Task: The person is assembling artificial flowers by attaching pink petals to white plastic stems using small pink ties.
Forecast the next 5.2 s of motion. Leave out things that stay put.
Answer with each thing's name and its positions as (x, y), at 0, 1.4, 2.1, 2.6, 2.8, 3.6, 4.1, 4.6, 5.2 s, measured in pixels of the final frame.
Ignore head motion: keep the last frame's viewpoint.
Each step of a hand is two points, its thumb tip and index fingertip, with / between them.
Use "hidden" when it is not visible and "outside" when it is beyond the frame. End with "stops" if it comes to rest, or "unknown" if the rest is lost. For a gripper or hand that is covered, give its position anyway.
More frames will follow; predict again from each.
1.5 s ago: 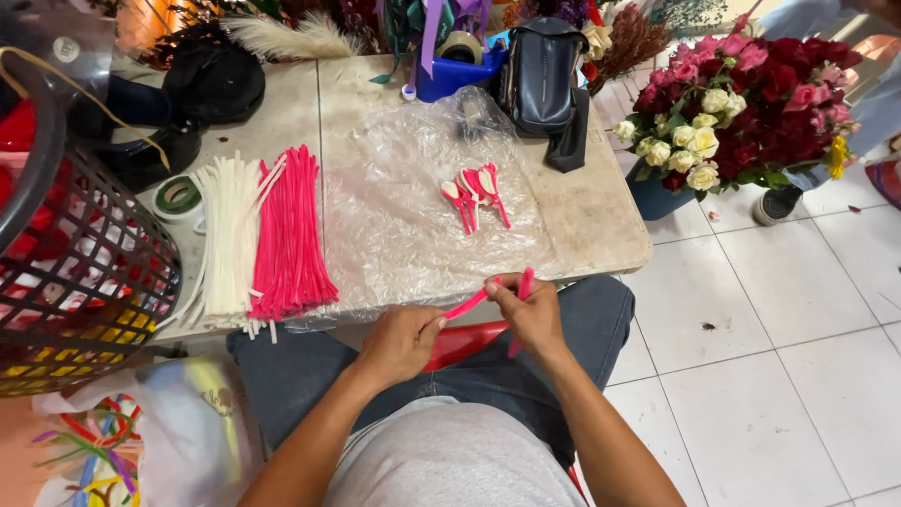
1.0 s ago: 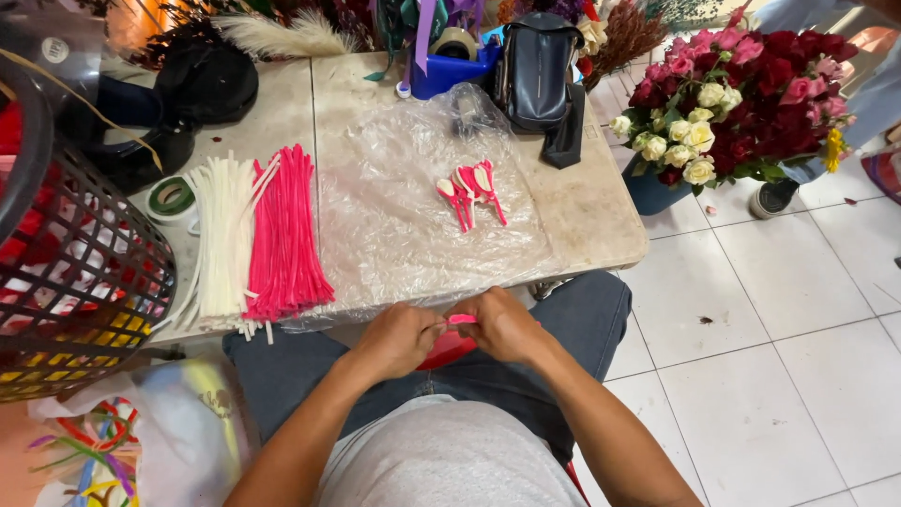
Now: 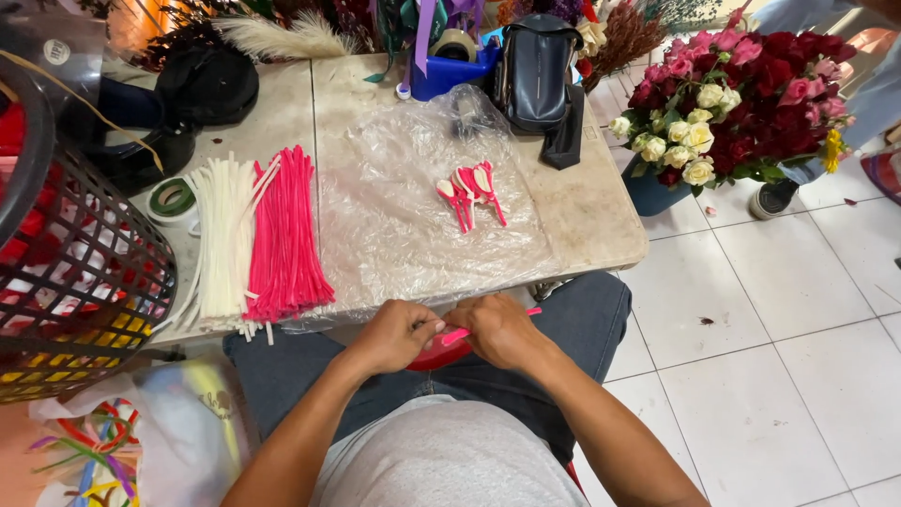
short pink pipe cleaner: (453, 337) (458, 326) (451, 310) (450, 302) (449, 302) (447, 308) (440, 301) (441, 306) (438, 295)
short pink pipe cleaner: (532, 311) (539, 314) (484, 303) (495, 308) (492, 310) (478, 323) (473, 325) (484, 324) (465, 319)
left hand: (436, 323)/(441, 332) (443, 327)/(445, 317) (432, 312)/(438, 316) (447, 313)/(450, 318) (445, 308)/(447, 315) (451, 310)/(450, 310) (451, 308)/(452, 313) (448, 309)/(445, 306) (447, 304)/(444, 301)
right hand: (465, 340)/(452, 328) (461, 331)/(453, 328) (460, 320)/(456, 323) (452, 300)/(451, 299) (454, 294)/(453, 297) (447, 296)/(444, 305) (443, 292)/(438, 306) (441, 311)/(440, 296) (438, 324)/(434, 316)

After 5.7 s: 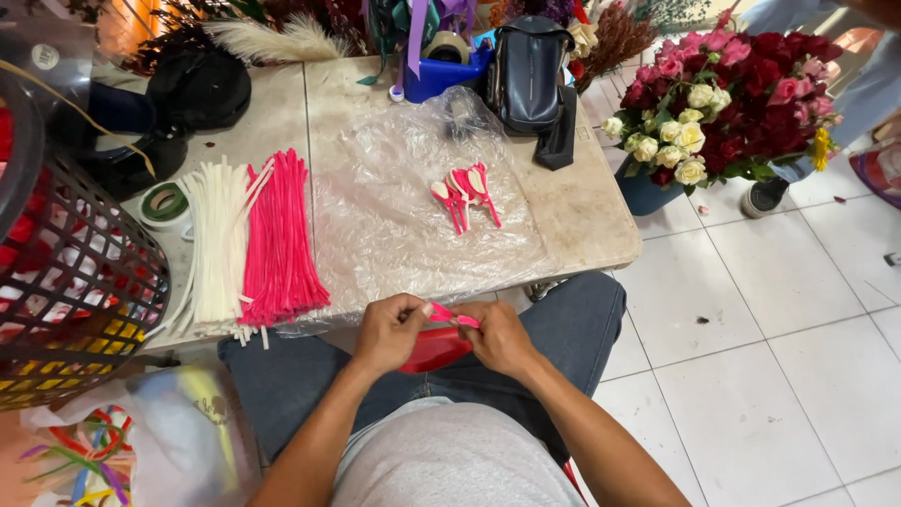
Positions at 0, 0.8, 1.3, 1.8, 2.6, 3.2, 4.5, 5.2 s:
short pink pipe cleaner: (438, 311) (443, 334) (448, 351) (444, 320) (414, 304) hidden (439, 321) (413, 311)
short pink pipe cleaner: (469, 323) (475, 349) (471, 324) (474, 312) (431, 276) (439, 328) (448, 303) (443, 317)
left hand: (430, 309)/(431, 314) (453, 349)/(431, 356) (449, 309)/(453, 330) (472, 316)/(473, 311) (442, 294)/(444, 306) (426, 336)/(427, 342) (451, 319)/(446, 331) (431, 312)/(434, 310)
right hand: (454, 319)/(441, 316) (443, 357)/(459, 375) (436, 334)/(440, 347) (467, 270)/(436, 277) (439, 332)/(435, 341) (455, 329)/(458, 328) (453, 292)/(445, 286) (439, 321)/(433, 331)

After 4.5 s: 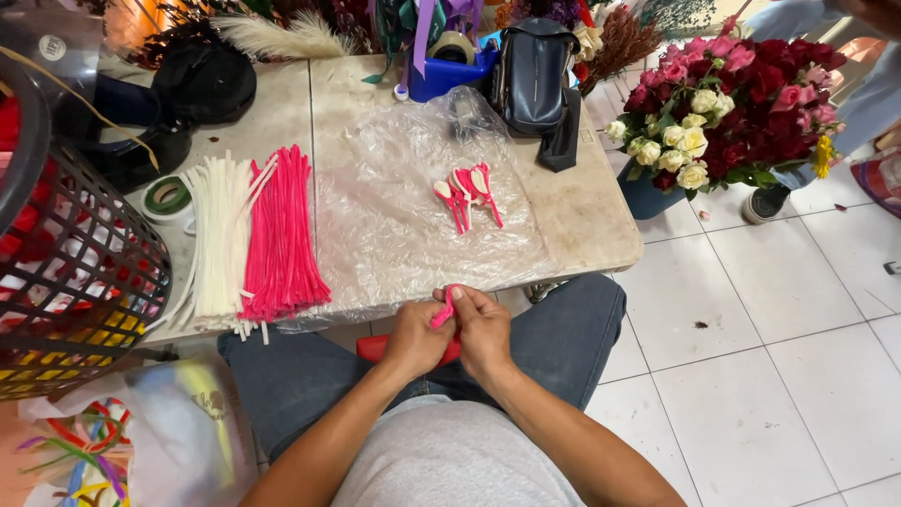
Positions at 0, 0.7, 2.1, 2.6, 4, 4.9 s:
short pink pipe cleaner: (439, 320) (414, 309) (394, 314) hidden (399, 361) (392, 301)
short pink pipe cleaner: (449, 301) (443, 315) (425, 308) hidden hidden (420, 326)
left hand: (452, 318)/(446, 329) (432, 310)/(435, 308) (416, 295)/(429, 298) (241, 275)/(224, 277) (427, 372)/(397, 374) (421, 295)/(428, 286)
right hand: (454, 290)/(446, 285) (439, 319)/(433, 329) (426, 312)/(426, 334) (436, 341)/(442, 351) (521, 216)/(506, 209) (423, 318)/(417, 305)

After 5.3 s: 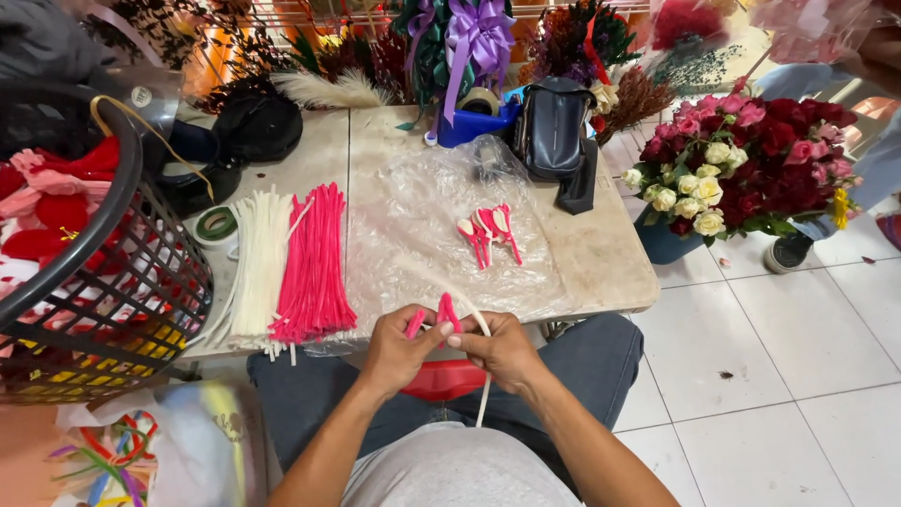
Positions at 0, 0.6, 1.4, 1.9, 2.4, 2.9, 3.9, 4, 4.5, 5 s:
short pink pipe cleaner: (415, 323) (400, 296) (423, 336) (425, 346) (431, 349) (420, 339) (422, 339) (419, 331) (422, 325) (429, 335)
short pink pipe cleaner: (448, 310) (421, 288) (441, 316) (454, 335) (457, 334) (454, 340) (451, 331) (450, 330) (444, 311) (452, 330)
long white pipe cleaner: (476, 315) (495, 334) (441, 319) (455, 305) (466, 299) (458, 302) (450, 310) (454, 303) (434, 294) (436, 308)
left hand: (448, 325)/(441, 322) (417, 292)/(422, 297) (440, 328)/(441, 350) (437, 343)/(446, 345) (442, 344)/(450, 350) (438, 332)/(445, 324) (439, 343)/(441, 345) (434, 333)/(436, 335) (438, 320)/(440, 321) (445, 336)/(455, 324)
right hand: (447, 343)/(453, 336) (487, 330)/(476, 331) (442, 336)/(446, 321) (450, 337)/(454, 338) (454, 324)/(456, 329) (451, 329)/(452, 333) (455, 332)/(456, 333) (454, 329)/(456, 328) (448, 323)/(441, 336) (460, 327)/(460, 329)

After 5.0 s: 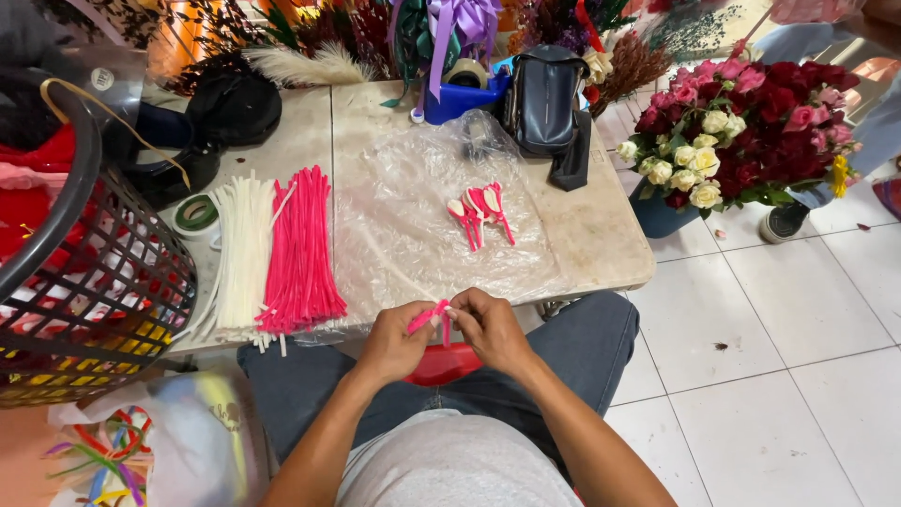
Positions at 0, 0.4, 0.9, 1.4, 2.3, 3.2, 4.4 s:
short pink pipe cleaner: (420, 321) (425, 327) (407, 315) (424, 300) (422, 304) (432, 298) (431, 304)
short pink pipe cleaner: (443, 315) (449, 318) (457, 330) (435, 353) (445, 352) (439, 364) (442, 357)
long white pipe cleaner: (427, 293) (429, 304) (447, 292) (423, 327) stops
left hand: (436, 321)/(446, 309) (439, 329)/(451, 317) (423, 308)/(442, 316) (440, 316)/(437, 310) (432, 316)/(422, 315) (436, 310)/(424, 309) (428, 312)/(429, 300)
right hand: (452, 312)/(452, 314) (451, 311)/(448, 300) (467, 306)/(461, 309) (443, 331)/(436, 335) (456, 330)/(450, 325) (449, 343)/(442, 343) (450, 336)/(445, 333)

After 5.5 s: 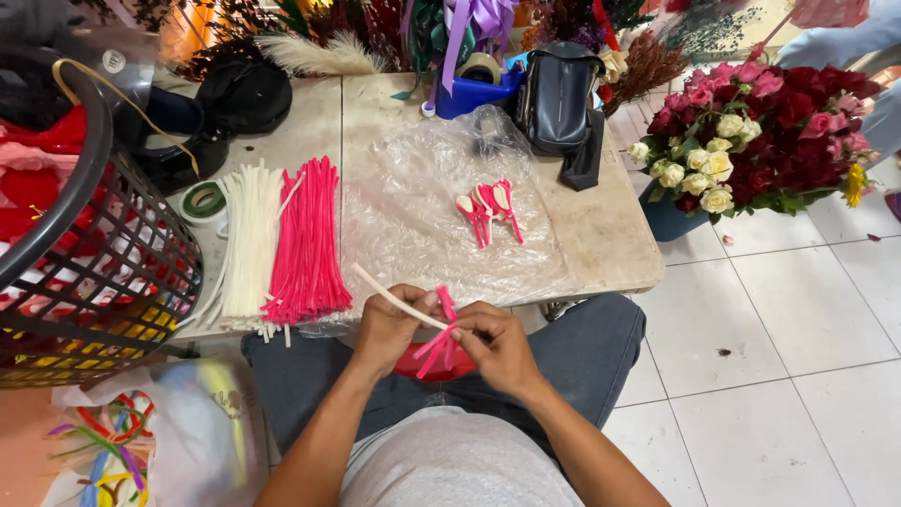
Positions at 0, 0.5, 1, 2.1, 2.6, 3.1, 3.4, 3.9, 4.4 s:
short pink pipe cleaner: (446, 303) (439, 304) (441, 310) (443, 313) (444, 311) (414, 281) (432, 282) (447, 309) (445, 315)
short pink pipe cleaner: (438, 348) (442, 363) (448, 360) (469, 351) (472, 349) (468, 339) (437, 335) (448, 334) (451, 340)
long white pipe cleaner: (427, 318) (425, 335) (440, 318) (455, 320) (465, 303) (471, 300) (461, 299) (443, 298) (456, 312)
left hand: (439, 297)/(436, 300) (439, 304)/(436, 303) (444, 310)/(442, 292) (435, 319)/(437, 310) (442, 313)/(438, 306) (400, 276)/(403, 278) (426, 282)/(424, 283) (450, 304)/(448, 299) (446, 312)/(431, 302)
right hand: (450, 330)/(445, 327) (449, 347)/(443, 347) (460, 335)/(455, 336) (479, 336)/(471, 334) (486, 324)/(478, 323) (483, 318)/(476, 318) (447, 317)/(442, 315) (458, 311)/(454, 313) (459, 314)/(453, 312)

